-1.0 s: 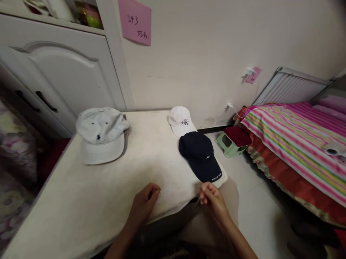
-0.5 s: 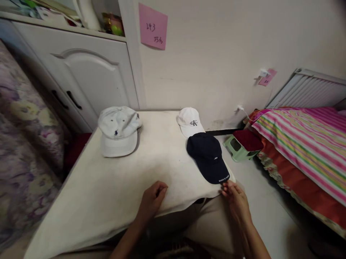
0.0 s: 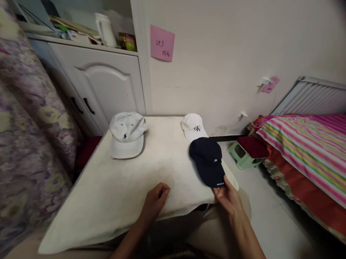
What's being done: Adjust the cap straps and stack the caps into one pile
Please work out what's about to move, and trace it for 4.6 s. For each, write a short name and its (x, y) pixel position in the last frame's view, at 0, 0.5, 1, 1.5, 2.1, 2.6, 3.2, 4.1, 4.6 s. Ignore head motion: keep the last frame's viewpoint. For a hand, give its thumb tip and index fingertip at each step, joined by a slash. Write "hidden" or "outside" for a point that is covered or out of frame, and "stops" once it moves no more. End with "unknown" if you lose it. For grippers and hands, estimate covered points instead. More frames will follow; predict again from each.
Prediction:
navy baseball cap: (208, 160) (172, 169) (173, 186) (186, 217) (194, 245) outside outside outside outside
left hand: (168, 190)/(168, 194) (146, 169)/(155, 169) (147, 181)/(151, 172) (161, 201)/(163, 197) (174, 226)/(173, 225) (173, 235)/(172, 236) (177, 236)/(174, 238) (177, 239)/(175, 241) (178, 229)/(173, 235)
right hand: (222, 176)/(221, 171) (195, 192)/(191, 184) unknown

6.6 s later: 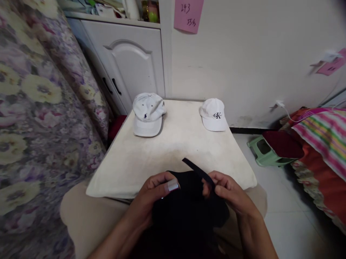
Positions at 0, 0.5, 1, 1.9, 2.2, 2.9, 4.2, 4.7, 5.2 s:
navy baseball cap: (189, 209) (192, 205) (179, 200) (180, 167) (179, 166) (183, 161) (143, 110) stops
left hand: (175, 187)/(176, 190) (163, 181)/(169, 177) (152, 165)/(152, 159) (164, 144)/(167, 144) (161, 143)/(165, 143) (173, 178)/(174, 164) (133, 123)/(132, 114) (130, 129)/(130, 129) (138, 140)/(136, 139)
right hand: (214, 189)/(204, 184) (224, 175)/(218, 171) (220, 187)/(202, 173) (201, 145)/(198, 143) (197, 146)/(192, 145) (202, 145)/(198, 143) (198, 145)/(196, 143) stops

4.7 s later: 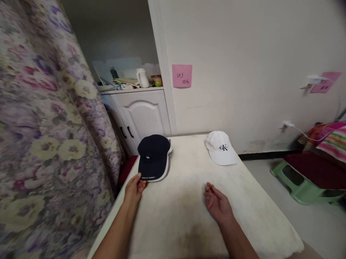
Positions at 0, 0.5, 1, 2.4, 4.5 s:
white CK logo cap: (220, 147) (220, 147) (220, 147) (208, 138) (205, 206)
left hand: (142, 173)/(142, 173) (149, 185)/(147, 184) (156, 184)/(155, 183) (160, 183)/(159, 184) (176, 199)/(179, 199)
right hand: (211, 187)/(210, 184) (212, 184)/(211, 182) (229, 167)/(231, 164) (209, 166)/(212, 165) unknown

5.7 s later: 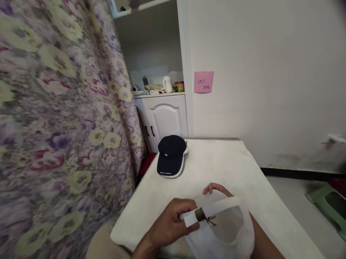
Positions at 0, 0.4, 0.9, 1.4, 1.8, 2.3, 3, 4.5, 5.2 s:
white CK logo cap: (221, 229) (215, 230) (212, 246) (208, 250) (205, 252) (201, 249) (200, 257) outside outside
left hand: (202, 224)/(194, 225) (199, 216)/(193, 221) (194, 229)/(190, 237) (199, 226)/(195, 236) (205, 227)/(209, 233) (202, 225)/(205, 233) (195, 228)/(193, 232) (186, 232)/(188, 233) (176, 227)/(184, 215)
right hand: (213, 197)/(212, 193) (217, 188)/(215, 186) (238, 210)/(235, 208) (223, 221)/(217, 211) (193, 238)/(199, 221) (206, 222)/(197, 216) (209, 235)/(206, 218) outside (251, 244)/(246, 236)

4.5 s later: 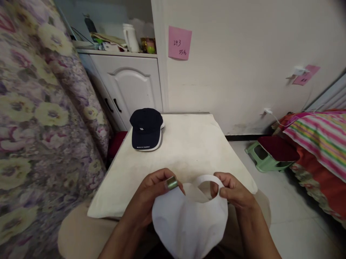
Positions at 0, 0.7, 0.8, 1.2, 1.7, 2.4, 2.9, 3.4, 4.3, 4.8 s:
white CK logo cap: (190, 219) (196, 212) (197, 206) (193, 194) (185, 181) (185, 172) (184, 171) (187, 168) (189, 161) (190, 168)
left hand: (175, 184)/(175, 186) (165, 184)/(170, 174) (167, 179)/(171, 170) (171, 164)/(174, 164) (171, 153)/(176, 150) (168, 154)/(174, 150) (168, 153)/(174, 151) (170, 153)/(177, 151) (178, 168)/(181, 160) (181, 182)/(184, 171)
right hand: (220, 193)/(215, 192) (224, 176)/(218, 176) (221, 172)/(215, 171) (208, 162)/(205, 164) (201, 154)/(196, 155) (201, 153)/(195, 155) (201, 153)/(196, 154) (202, 152)/(196, 153) (204, 151)/(200, 150) (206, 152)/(201, 150)

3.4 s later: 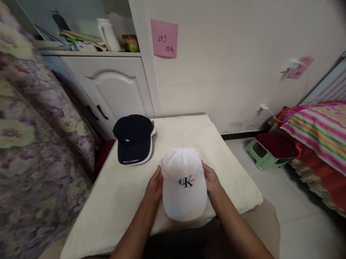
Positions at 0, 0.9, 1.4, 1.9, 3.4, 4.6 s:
white CK logo cap: (184, 182) (185, 174) (186, 184) (173, 174) (130, 140) (133, 138)
left hand: (164, 167)/(171, 162) (173, 186)/(176, 175) (177, 205)/(179, 189) (155, 195)/(161, 173) (120, 158)/(118, 143) (138, 148)/(115, 135)
right hand: (199, 162)/(193, 163) (202, 160)/(197, 159) stops

